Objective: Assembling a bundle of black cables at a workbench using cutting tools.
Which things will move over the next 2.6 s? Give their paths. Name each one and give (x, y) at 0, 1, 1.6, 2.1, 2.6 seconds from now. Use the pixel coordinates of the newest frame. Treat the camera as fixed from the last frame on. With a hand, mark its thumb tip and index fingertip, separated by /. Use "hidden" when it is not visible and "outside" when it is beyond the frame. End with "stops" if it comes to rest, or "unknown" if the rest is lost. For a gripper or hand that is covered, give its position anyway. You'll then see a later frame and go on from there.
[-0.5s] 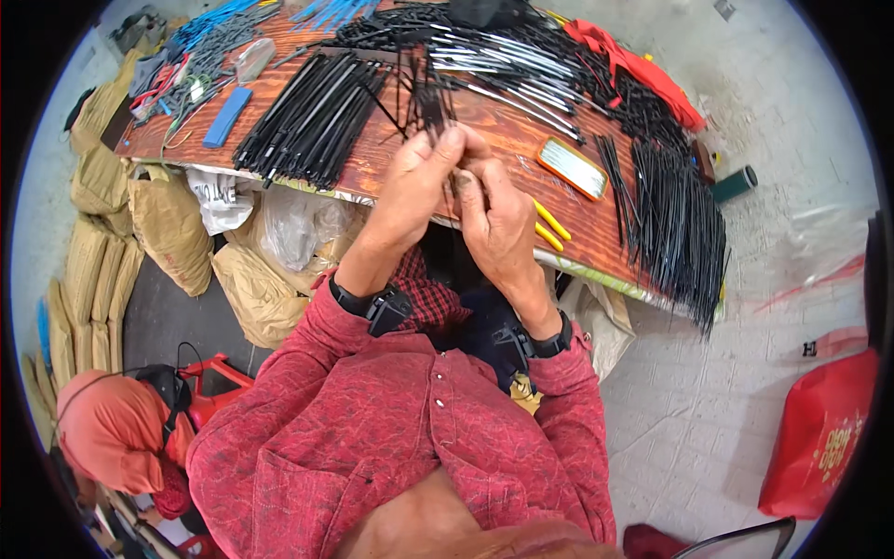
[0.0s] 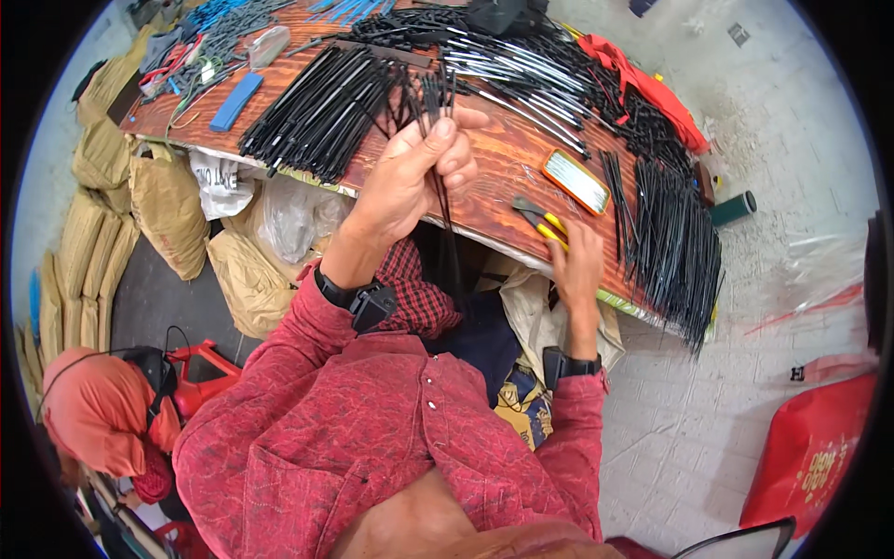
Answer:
bundle of thin black rods: (432, 123) (517, 102) (502, 154) (532, 193) (549, 202)
yellow-handled cutters: (546, 224) (604, 246) (604, 246) (604, 246) hidden
left hand: (448, 115)/(485, 119) (539, 116)/(549, 138) (526, 157)/(543, 183) (455, 90)/(482, 86) (377, 109)/(417, 91)
right hand: (554, 240)/(566, 221) (501, 160)/(497, 153) (501, 216)/(478, 225) (542, 214)/(516, 231) (561, 198)/(531, 214)

